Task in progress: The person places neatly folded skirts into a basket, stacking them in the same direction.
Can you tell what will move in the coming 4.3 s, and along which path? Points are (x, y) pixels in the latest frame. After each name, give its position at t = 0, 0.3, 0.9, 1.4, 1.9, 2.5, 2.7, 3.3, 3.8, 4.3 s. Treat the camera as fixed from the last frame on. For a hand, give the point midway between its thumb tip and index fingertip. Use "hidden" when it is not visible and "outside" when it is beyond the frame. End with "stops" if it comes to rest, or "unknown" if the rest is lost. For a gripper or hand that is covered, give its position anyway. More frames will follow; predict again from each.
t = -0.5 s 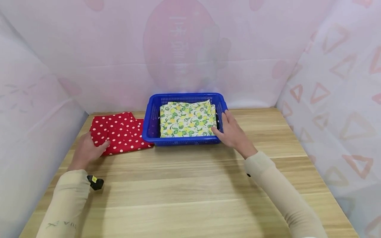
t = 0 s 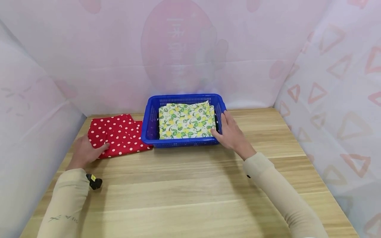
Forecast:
folded red polka-dot skirt: (118, 136) (118, 136) (118, 136) (117, 142) (116, 150) (114, 161) (115, 164) (115, 170) (131, 174) (151, 180)
left hand: (98, 140) (100, 139) (98, 141) (97, 147) (95, 155) (91, 168) (90, 171) (92, 178) (105, 185) (121, 194)

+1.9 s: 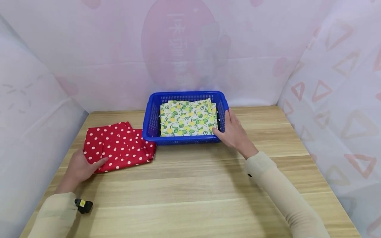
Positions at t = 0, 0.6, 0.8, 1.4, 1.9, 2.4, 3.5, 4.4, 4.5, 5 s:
folded red polka-dot skirt: (117, 147) (116, 159) (116, 161) (116, 167) (133, 172) (152, 178) (181, 180) stops
left hand: (97, 152) (93, 165) (92, 169) (94, 175) (107, 182) (122, 191) (143, 182) (142, 174) stops

